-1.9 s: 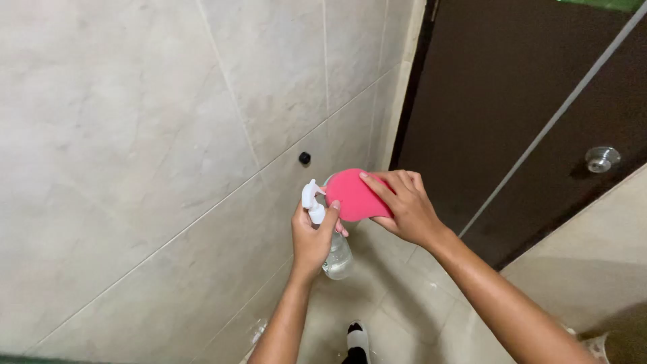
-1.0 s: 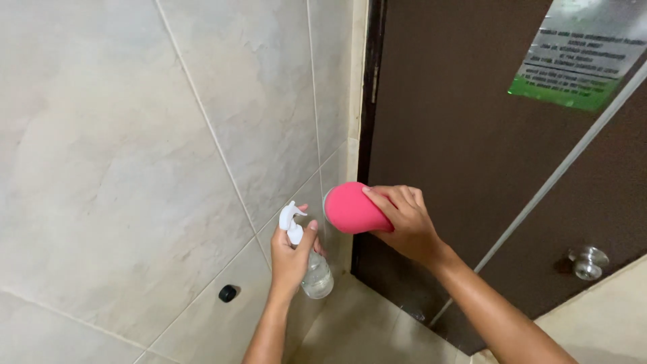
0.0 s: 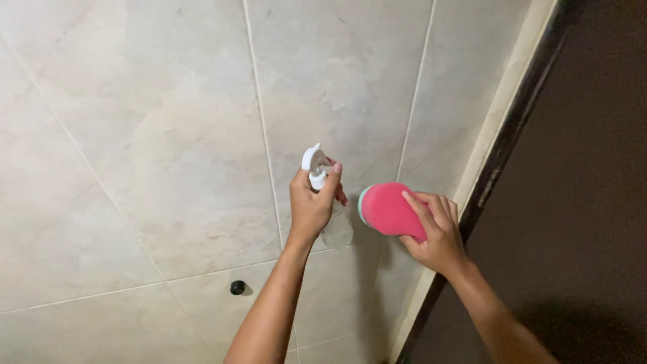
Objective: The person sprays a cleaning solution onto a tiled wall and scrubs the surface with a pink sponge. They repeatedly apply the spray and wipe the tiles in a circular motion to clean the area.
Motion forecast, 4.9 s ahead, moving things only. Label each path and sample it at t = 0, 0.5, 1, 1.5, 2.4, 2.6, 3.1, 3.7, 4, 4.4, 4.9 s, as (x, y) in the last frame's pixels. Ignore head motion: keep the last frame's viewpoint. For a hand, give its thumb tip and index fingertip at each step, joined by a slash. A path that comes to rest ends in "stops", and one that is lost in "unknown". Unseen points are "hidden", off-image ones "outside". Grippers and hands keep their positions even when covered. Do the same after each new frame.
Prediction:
pink sponge: (398, 210) (390, 151) (376, 109) (395, 211) (430, 99) (409, 161) (482, 40) (406, 168) (436, 132) (485, 68) (408, 197)
clear spray bottle with white trigger: (330, 204) (303, 214) (302, 220) (372, 194) (378, 187) (376, 189) (390, 195) (385, 199) (389, 199) (393, 202) (395, 203)
left hand: (339, 166)/(336, 167) (308, 173)/(306, 171) (306, 178)/(306, 177) (386, 154)/(382, 150) (386, 148)/(380, 147) (383, 149)/(378, 150) (401, 156)/(396, 158) (394, 160)/(390, 164) (400, 160)/(396, 163) (406, 164)/(398, 180) (406, 163)/(401, 164)
right hand: (400, 231)/(404, 192) (386, 175)/(400, 132) (374, 131)/(372, 93) (400, 225)/(382, 209) (423, 126)/(424, 86) (414, 171)/(396, 152) (478, 67)/(485, 17) (404, 187)/(401, 160) (428, 150)/(436, 121) (475, 92)/(491, 47) (404, 212)/(398, 192)

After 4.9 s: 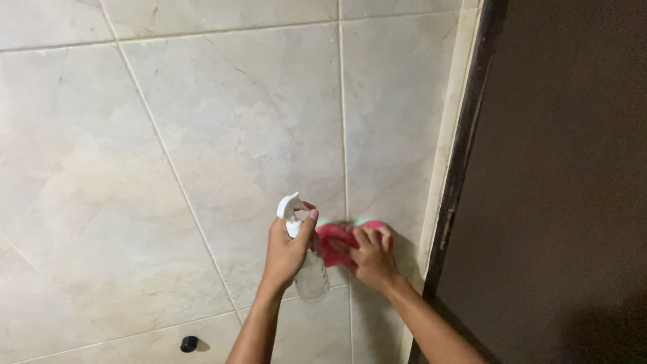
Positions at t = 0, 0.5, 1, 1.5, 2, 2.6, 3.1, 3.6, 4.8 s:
pink sponge: (346, 241) (387, 153) (369, 227) (395, 98) (369, 243) (405, 99) (362, 263) (359, 204) (334, 165)
clear spray bottle with white trigger: (306, 257) (314, 244) (331, 224) (310, 243) (335, 233) (317, 243) (315, 288) (305, 320) (287, 349)
left hand: (316, 212)/(315, 212) (327, 200)/(327, 200) (346, 178)/(341, 183) (321, 196)/(319, 197) (353, 188)/(347, 200) (333, 197)/(329, 199) (327, 243)/(324, 245) (274, 278)/(302, 276) (222, 329)/(272, 305)
right hand: (344, 257)/(332, 237) (383, 173)/(382, 138) (360, 243)/(348, 224) (389, 123)/(393, 79) (357, 261)/(348, 236) (399, 122)/(405, 77) (367, 276)/(354, 257) (366, 219)/(351, 194) (340, 187)/(322, 157)

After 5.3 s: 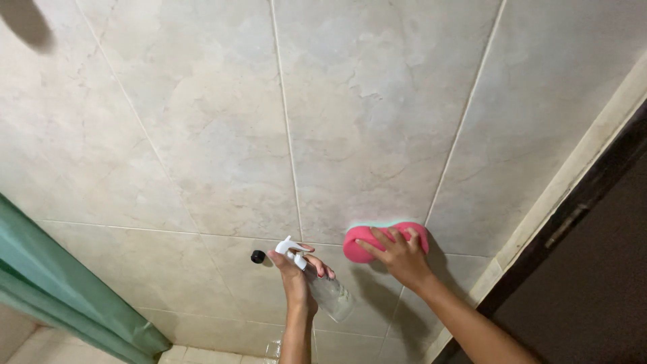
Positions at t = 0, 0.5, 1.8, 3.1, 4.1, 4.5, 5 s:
pink sponge: (378, 242) (378, 140) (357, 138) (348, 148) (339, 228) stops
clear spray bottle with white trigger: (318, 282) (320, 286) (315, 279) (323, 286) (313, 259) stops
left hand: (265, 255)/(309, 250) (266, 255)/(308, 245) (263, 254)/(301, 241) (310, 263)/(311, 248) (289, 244)/(280, 237) (296, 242)/(280, 235) (300, 244)/(273, 234)
right hand: (382, 250)/(359, 238) (382, 159)/(361, 133) (367, 153)/(346, 121) (356, 164)/(335, 136) (339, 245)/(323, 217) (340, 245)/(324, 216) (344, 245)/(325, 220)

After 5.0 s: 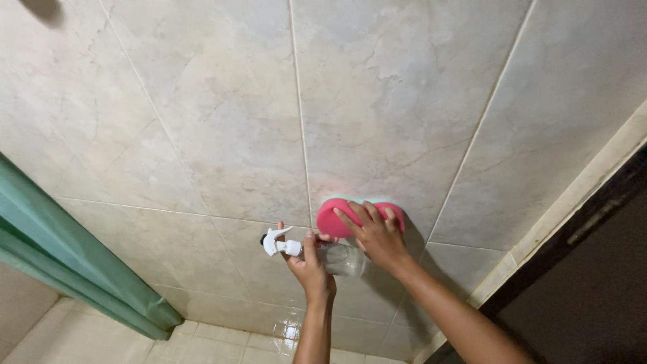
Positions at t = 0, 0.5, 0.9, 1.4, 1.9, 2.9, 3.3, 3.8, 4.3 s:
pink sponge: (353, 218) (370, 162) (341, 174) (329, 240) (355, 136) (400, 173) (397, 188) (397, 227) (442, 148)
clear spray bottle with white trigger: (319, 254) (325, 282) (320, 288) (296, 293) (315, 294) (335, 293) (353, 289) (358, 293) (385, 292)
left hand: (310, 233)/(281, 222) (317, 243)/(321, 243) (314, 252)/(316, 248) (296, 260)/(297, 258) (327, 264)/(327, 268) (349, 266)/(349, 262) (367, 263)/(365, 258) (371, 269)/(369, 261) (402, 269)/(397, 273)
right hand: (356, 235)/(337, 208) (375, 182)/(366, 152) (348, 191)/(333, 164) (330, 248)/(312, 236) (372, 155)/(350, 126) (416, 187)/(392, 166) (407, 203)/(387, 183) (409, 241)/(386, 225) (456, 168)/(437, 139)

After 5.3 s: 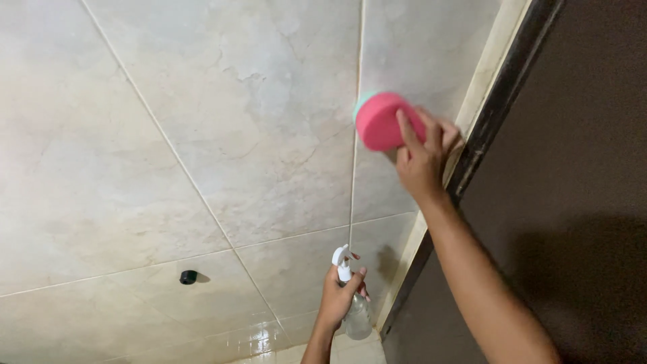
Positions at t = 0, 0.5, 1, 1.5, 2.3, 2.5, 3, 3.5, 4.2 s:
pink sponge: (394, 123) (393, 179) (383, 213) (368, 230) (336, 177) (336, 182) (333, 180) (333, 186) (332, 187)
clear spray bottle with white trigger: (353, 298) (354, 292) (354, 296) (333, 310) (323, 312) (321, 312) (320, 308) (314, 300) (312, 318)
left hand: (363, 270)/(359, 259) (366, 263)/(361, 252) (367, 269)/(362, 257) (343, 282)/(337, 269) (330, 283)/(324, 272) (328, 283)/(322, 272) (328, 279)/(322, 268) (323, 273)/(318, 265) (319, 289)/(314, 276)
right hand: (409, 140)/(397, 113) (382, 197)/(399, 166) (371, 230)/(400, 201) (354, 232)/(402, 218) (336, 195)/(331, 168) (325, 203)/(332, 172) (325, 191)/(331, 166) (326, 188)/(333, 174) (326, 201)/(328, 177)

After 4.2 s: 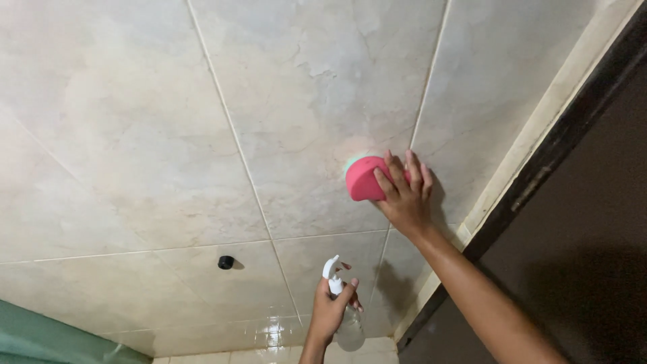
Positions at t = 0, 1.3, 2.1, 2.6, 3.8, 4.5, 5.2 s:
pink sponge: (378, 179) (423, 176) (362, 186) (364, 107) (294, 160) (279, 211) (246, 163)
clear spray bottle with white trigger: (345, 308) (368, 216) (322, 243) (281, 249) (228, 261) (216, 275) (210, 299)
left hand: (355, 280)/(350, 268) (375, 182)/(373, 184) (324, 211)/(316, 195) (277, 214)/(271, 203) (226, 228)/(223, 216) (217, 243)/(212, 230) (214, 267)/(209, 258)
right hand: (370, 194)/(377, 168) (422, 193)/(422, 164) (362, 195)/(334, 182) (375, 129)/(351, 90) (298, 169)/(264, 155) (283, 215)/(248, 214) (256, 177)/(221, 153)

